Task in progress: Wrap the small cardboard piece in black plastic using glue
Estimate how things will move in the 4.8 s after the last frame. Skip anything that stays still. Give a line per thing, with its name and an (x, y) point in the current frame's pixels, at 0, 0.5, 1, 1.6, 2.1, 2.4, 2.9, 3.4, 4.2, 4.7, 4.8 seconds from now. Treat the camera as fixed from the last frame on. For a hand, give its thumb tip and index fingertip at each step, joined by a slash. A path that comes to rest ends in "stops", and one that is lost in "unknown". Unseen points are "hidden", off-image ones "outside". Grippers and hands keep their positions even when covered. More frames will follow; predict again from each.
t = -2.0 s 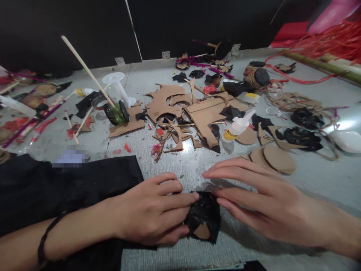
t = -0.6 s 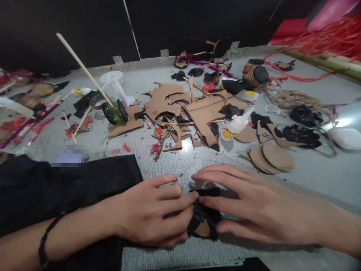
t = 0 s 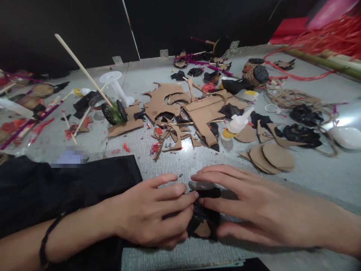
left hand: (187, 232)/(190, 211) (189, 225)/(191, 201) (192, 236)/(196, 197) (191, 239)/(196, 205) (192, 240)/(198, 199) (193, 243)/(197, 198) (194, 242)/(197, 198) (192, 242)/(197, 200) (190, 244)/(197, 207) (188, 234)/(188, 208) (189, 234)/(187, 210)
right hand: (217, 231)/(201, 203) (219, 232)/(203, 205) (219, 233)/(202, 204) (220, 233)/(203, 207) (219, 232)/(204, 206) (219, 236)/(206, 208) (223, 224)/(215, 205) (220, 238)/(207, 205) (220, 236)/(204, 204) (219, 235)/(207, 206) (219, 234)/(208, 206)

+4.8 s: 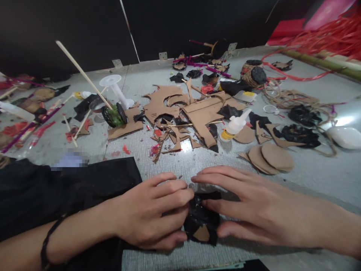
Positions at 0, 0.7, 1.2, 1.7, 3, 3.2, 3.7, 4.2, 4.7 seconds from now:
left hand: (188, 236)/(186, 211) (189, 239)/(191, 209) (192, 243)/(188, 213) (191, 242)/(187, 214) (191, 245)/(188, 216) (191, 245)/(188, 216) (191, 261)/(196, 217) (190, 264)/(196, 220) (187, 268)/(196, 227)
right hand: (217, 235)/(207, 207) (217, 234)/(208, 208) (218, 235)/(207, 207) (219, 238)/(209, 211) (219, 236)/(221, 226) (220, 239)/(219, 225) (218, 243)/(209, 223) (218, 245)/(212, 224) (220, 247)/(213, 224)

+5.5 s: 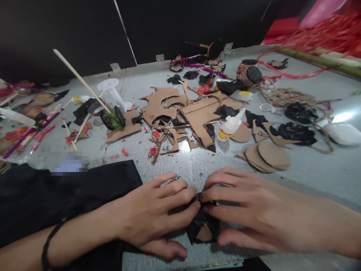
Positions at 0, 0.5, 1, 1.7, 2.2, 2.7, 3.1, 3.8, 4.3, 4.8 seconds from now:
left hand: (192, 265)/(198, 207) (189, 265)/(196, 215) (171, 219)/(177, 218) (187, 270)/(193, 215) outside/(198, 216) outside/(199, 216) outside/(201, 216) outside/(201, 217) outside/(201, 217) outside/(200, 220)
right hand: (215, 243)/(212, 225) (217, 246)/(209, 224) (216, 247)/(206, 222) (216, 248)/(209, 223) (217, 247)/(209, 223) (217, 249)/(210, 224) (218, 248)/(213, 226) (216, 226)/(213, 210) (220, 192)/(216, 195) (218, 193)/(214, 195)

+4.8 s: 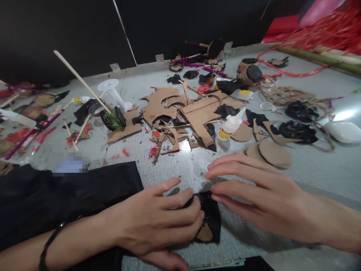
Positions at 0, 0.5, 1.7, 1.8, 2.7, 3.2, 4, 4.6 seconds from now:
left hand: outside/(201, 219) outside/(203, 221) outside/(204, 213) outside/(203, 215) (191, 270)/(192, 219) (195, 270)/(192, 220) (194, 270)/(194, 218) (191, 270)/(197, 217)
right hand: (219, 192)/(215, 195) (218, 198)/(212, 202) (219, 220)/(211, 221) (219, 220)/(212, 222) (218, 220)/(216, 227) (219, 227)/(222, 229) (214, 206)/(214, 210) (214, 218)/(211, 217)

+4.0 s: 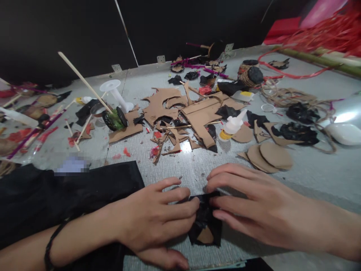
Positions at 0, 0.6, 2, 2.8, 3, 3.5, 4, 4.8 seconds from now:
left hand: (195, 270)/(195, 219) (193, 270)/(198, 217) outside/(190, 224) outside/(194, 221) (195, 268)/(195, 219) (194, 262)/(196, 216) (193, 249)/(195, 216) (194, 261)/(194, 218)
right hand: (216, 206)/(215, 210) (216, 219)/(213, 218) (215, 223)/(206, 214) (218, 234)/(217, 225) (221, 233)/(222, 224) (230, 210)/(239, 215) (229, 250)/(221, 235) (221, 250)/(221, 236)

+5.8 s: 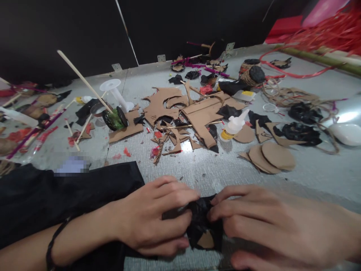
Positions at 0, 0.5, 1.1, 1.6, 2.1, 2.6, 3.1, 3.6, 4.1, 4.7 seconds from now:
left hand: (189, 248)/(189, 220) outside/(199, 227) outside/(201, 229) outside/(203, 226) outside/(202, 228) outside/(203, 223) (189, 233)/(192, 221) (174, 205)/(184, 210) (176, 209)/(183, 210) (177, 206)/(184, 205)
right hand: (233, 261)/(226, 244) (231, 261)/(217, 239) (233, 259)/(222, 238) (228, 232)/(214, 225) (225, 231)/(211, 226) (224, 228)/(208, 223) (226, 231)/(212, 225) (228, 206)/(223, 209) (220, 210)/(227, 202) (224, 194)/(222, 195)

